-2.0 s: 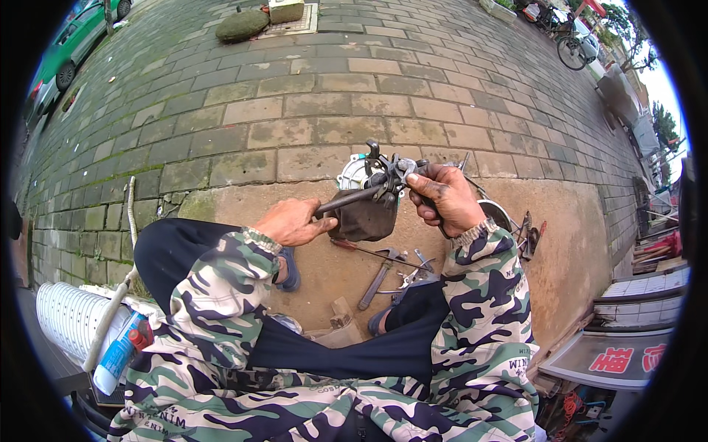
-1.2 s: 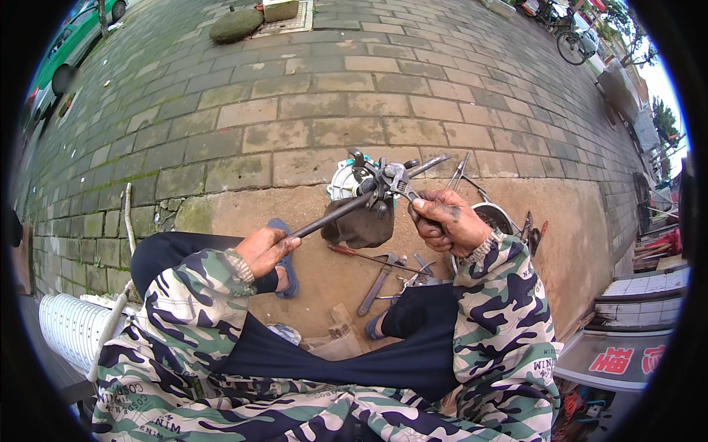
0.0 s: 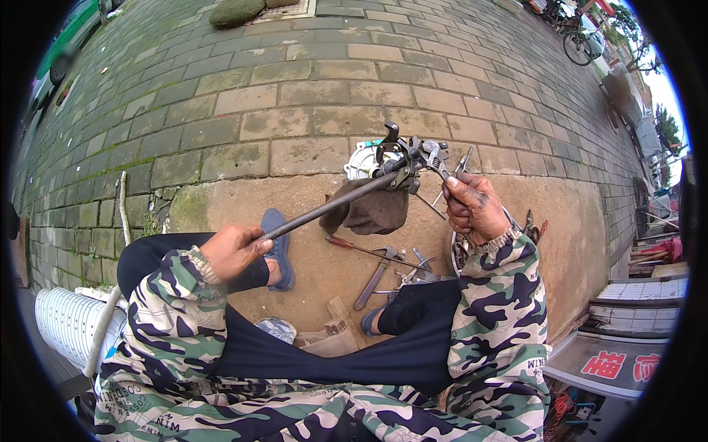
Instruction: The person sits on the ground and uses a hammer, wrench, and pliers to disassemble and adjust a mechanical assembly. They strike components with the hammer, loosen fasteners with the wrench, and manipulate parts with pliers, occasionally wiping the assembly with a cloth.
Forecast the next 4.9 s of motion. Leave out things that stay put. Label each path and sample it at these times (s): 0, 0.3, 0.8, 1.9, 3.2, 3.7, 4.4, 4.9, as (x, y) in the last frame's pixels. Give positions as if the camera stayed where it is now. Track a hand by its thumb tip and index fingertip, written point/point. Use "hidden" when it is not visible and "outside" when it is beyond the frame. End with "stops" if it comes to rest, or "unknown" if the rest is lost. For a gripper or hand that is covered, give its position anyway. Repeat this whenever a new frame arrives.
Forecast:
long steel pry bar: (337, 202) (333, 203) (326, 208) (322, 216) (362, 242) (383, 244) (390, 248) (369, 237)
gearbox assembly with three-jaw puller: (396, 164) (403, 165) (399, 167) (400, 167) (406, 164) (414, 158) (405, 157) (410, 160)
adjustable wrench: (441, 170) (449, 171) (443, 171) (448, 172) (455, 164) (458, 157) (451, 152) (449, 161)
left hand: (270, 245)/(259, 252) (253, 244)/(240, 257) (239, 260)/(225, 272) (236, 270)/(221, 280) (310, 327)/(299, 350) (354, 334)/(343, 355) (376, 338)/(364, 356) (319, 324)/(314, 346)
right hand: (449, 179)/(450, 197) (455, 176)/(455, 193) (453, 178)/(452, 196) (450, 181)/(456, 198) (451, 166)/(465, 192) (456, 161)/(463, 185) (448, 152)/(460, 177) (447, 169)/(454, 193)

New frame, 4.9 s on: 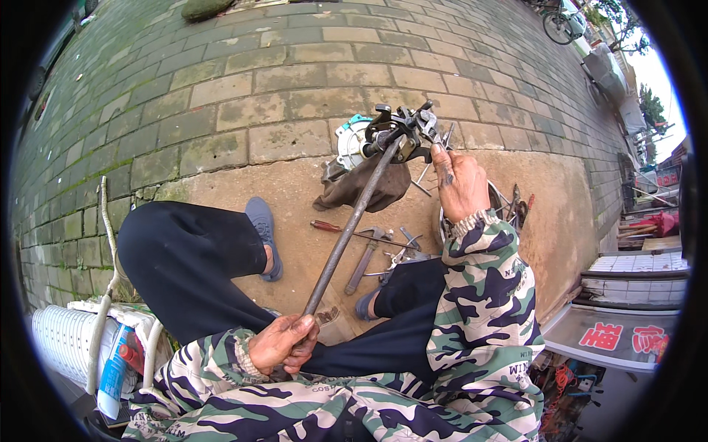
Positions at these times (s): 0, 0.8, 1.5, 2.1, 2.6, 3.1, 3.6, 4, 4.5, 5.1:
long steel pry bar: (355, 220) (330, 215) (330, 215) (337, 214) (352, 214) (378, 217) (377, 216) (364, 203) (351, 185) (386, 131)
gearbox assembly with three-jaw puller: (394, 137) (356, 132) (360, 127) (367, 122) (380, 118) (389, 125) (372, 122) (372, 128) (375, 122) (356, 141)
adjustable wrench: (435, 137) (405, 126) (411, 122) (414, 118) (425, 109) (433, 115) (420, 116) (410, 119) (409, 117) (383, 148)
left hand: (311, 315)/(308, 338) (290, 315)/(294, 339) (287, 314)/(290, 337) (294, 314)/(300, 337) (327, 283)/(334, 309) (374, 246)/(377, 277) (379, 254)/(382, 285) (361, 230)/(365, 240) (357, 210)/(340, 208) (382, 164)/(334, 134)
right hand: (433, 145)/(442, 170) (399, 134)/(420, 157) (408, 128)/(426, 157) (412, 126)/(420, 157) (421, 113)/(427, 136) (432, 119)/(441, 134) (414, 122)/(432, 149) (413, 127)/(423, 148) (413, 128)/(422, 150) (388, 160)/(400, 181)

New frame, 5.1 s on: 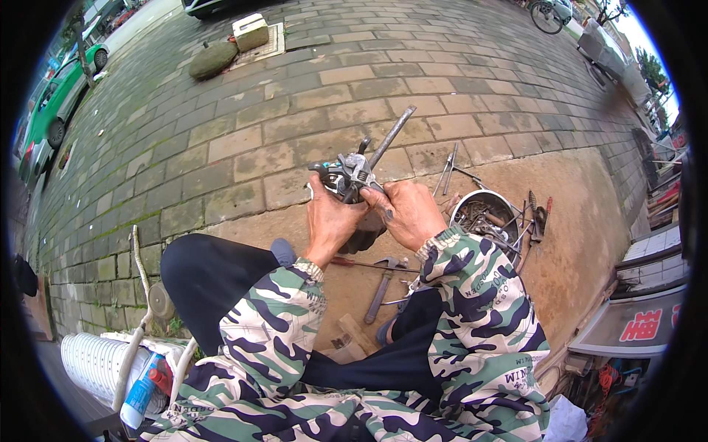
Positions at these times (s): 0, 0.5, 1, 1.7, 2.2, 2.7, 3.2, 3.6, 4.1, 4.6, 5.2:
long steel pry bar: (370, 167) (351, 175) (349, 178) (326, 177) (302, 173) (316, 172) (348, 157) (362, 151) (364, 150) (368, 155) (379, 151)
gearbox assembly with three-jaw puller: (344, 180) (334, 185) (332, 186) (308, 176) (287, 174) (295, 174) (326, 168) (341, 159) (341, 159) (345, 164) (356, 161)
adjustable wrench: (371, 182) (422, 216) (363, 257) stops
claw hammer: (379, 292) (379, 292) (379, 292) (379, 292) (379, 292) (397, 281) (408, 288) (439, 236) (373, 167) (280, 186) (389, 159)
left hand: (370, 197)/(326, 176) (355, 200)/(319, 179) (360, 203)/(325, 184) (337, 190)/(305, 179) (309, 182)/(297, 186) (326, 187)/(297, 174) (354, 183)/(312, 168) (362, 179)/(320, 160) (363, 180)/(321, 165) (366, 181)/(324, 166) (377, 181)/(334, 163)
right hand: (365, 193)/(384, 209) (419, 224)/(434, 227) (381, 258)/(391, 253) (388, 291)/(403, 287) (382, 291)/(392, 295) (390, 292)/(401, 289) (406, 296)/(407, 300) (438, 256)/(450, 255) (382, 194)/(404, 194) (527, 53)/(522, 77) (399, 192)/(422, 189)

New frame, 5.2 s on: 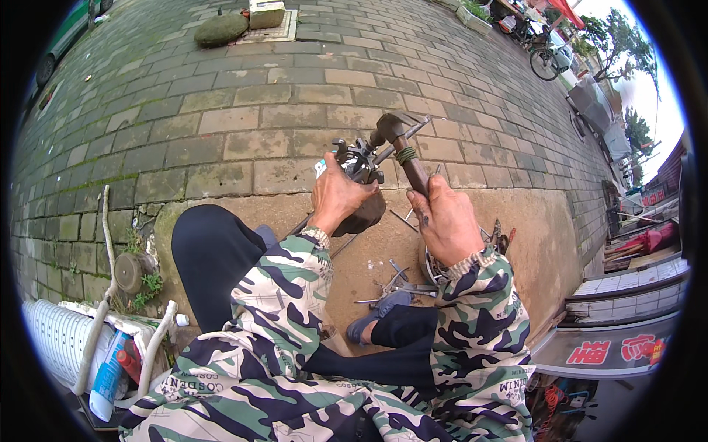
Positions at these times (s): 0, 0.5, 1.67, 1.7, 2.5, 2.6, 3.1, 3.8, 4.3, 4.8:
long steel pry bar: (379, 158) (351, 161) (345, 165) (347, 166) (351, 161) (352, 160) (314, 162) (302, 169) (311, 172) (320, 174)
gearbox assembly with three-jaw puller: (357, 162) (331, 161) (327, 170) (328, 171) (331, 163) (331, 163) (297, 157) (285, 166) (295, 166) (303, 170)
claw hammer: (413, 168) (483, 143) (312, 270) (312, 270) (312, 270) (312, 270) (312, 270) (315, 268) (353, 261) (353, 261)
long red-handled screwdriver: (342, 246) (342, 246) (342, 246) (342, 246) (342, 246) (342, 246) (342, 246) (342, 246) (342, 246) (323, 253)
left hand: (374, 183)/(335, 160) (349, 184)/(310, 162) (344, 192)/(307, 163) (343, 193)/(307, 163) (348, 186)/(311, 163) (348, 187)/(310, 163) (322, 179)/(294, 162) (308, 191)/(281, 176) (317, 190)/(293, 171) (322, 195)/(299, 177)
right hand: (413, 195)/(430, 196) (476, 152)/(479, 160) (339, 237)/(346, 238) (337, 236)/(344, 237) (354, 267)/(358, 267) (357, 270)/(361, 268) (315, 280)/(322, 279) (309, 275)/(311, 278) (318, 267)/(329, 262) (296, 274)/(301, 277)

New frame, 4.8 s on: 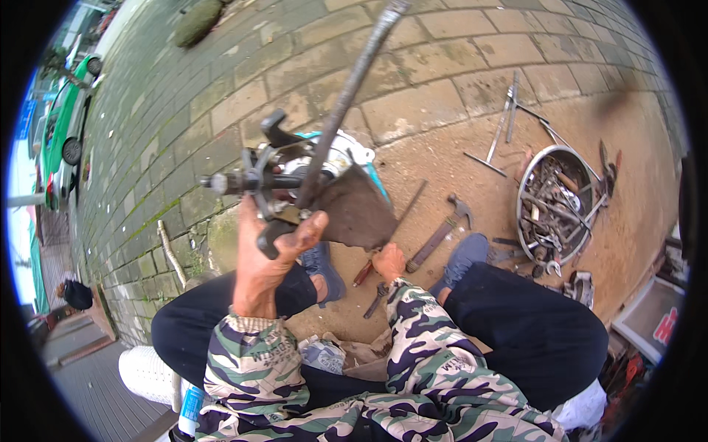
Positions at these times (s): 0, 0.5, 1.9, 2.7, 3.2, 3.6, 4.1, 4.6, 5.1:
long steel pry bar: (313, 175) (287, 171) (282, 160) (284, 161) (316, 169) (318, 157) (352, 201) (356, 204) (336, 188)
gearbox assembly with three-jaw puller: (280, 182) (261, 178) (260, 174) (262, 167) (287, 162) (288, 165) (339, 185) (345, 190) (311, 183)
adjustable wrench: (376, 301) (376, 301) hidden (407, 252) (423, 252) (456, 199) (405, 217) (418, 217) (419, 266)
left hand: (317, 216)/(286, 188) (294, 207)/(279, 195) (286, 197)/(281, 206) (290, 187)/(279, 193) (332, 198)/(283, 151) (330, 197)/(279, 158) (364, 227)/(317, 164) (366, 235)/(323, 166) (341, 219)/(305, 173)
right hand: (374, 250)/(382, 251) (393, 241)/(399, 240) (372, 279)/(373, 282) (408, 223)/(415, 227) (409, 234)/(426, 232) (435, 169)/(443, 155) (351, 227)/(351, 220) (351, 240)/(353, 202) (434, 251)/(435, 241)

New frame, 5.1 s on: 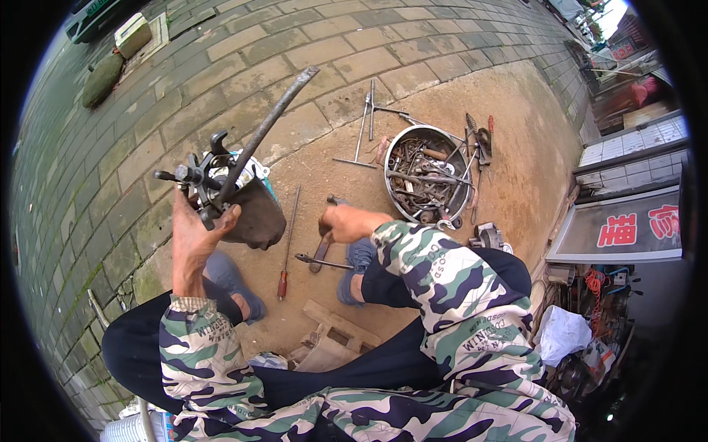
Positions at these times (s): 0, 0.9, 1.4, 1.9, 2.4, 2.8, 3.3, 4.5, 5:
long steel pry bar: (229, 186) (195, 191) (197, 193) (231, 178) (240, 170) (241, 180) (251, 175) (227, 190) (186, 191)
gearbox assembly with three-jaw puller: (210, 185) (175, 200) (177, 203) (209, 190) (221, 175) (226, 181) (235, 178) (208, 189) (171, 202)
adjustable wrench: (322, 262) (309, 250) stops
offset ring wrench: hidden (426, 182) (436, 173) (459, 149) (304, 111) (222, 143) (239, 123) (452, 178) (453, 190)
left hand: (236, 206)/(206, 180) (196, 231)/(177, 209) (200, 227)/(181, 206) (234, 214)/(198, 187) (244, 201)/(207, 171) (248, 211)/(208, 177) (255, 208)/(213, 172) (235, 210)/(203, 179) (190, 224)/(182, 208)
right hand: (327, 239)/(326, 232) (431, 195)/(432, 185) (440, 174)/(441, 172) (448, 151)/(450, 146) (304, 119)/(295, 102) (221, 152)/(222, 133) (238, 137)/(244, 121) (446, 181)/(448, 176) (454, 195)/(458, 188)

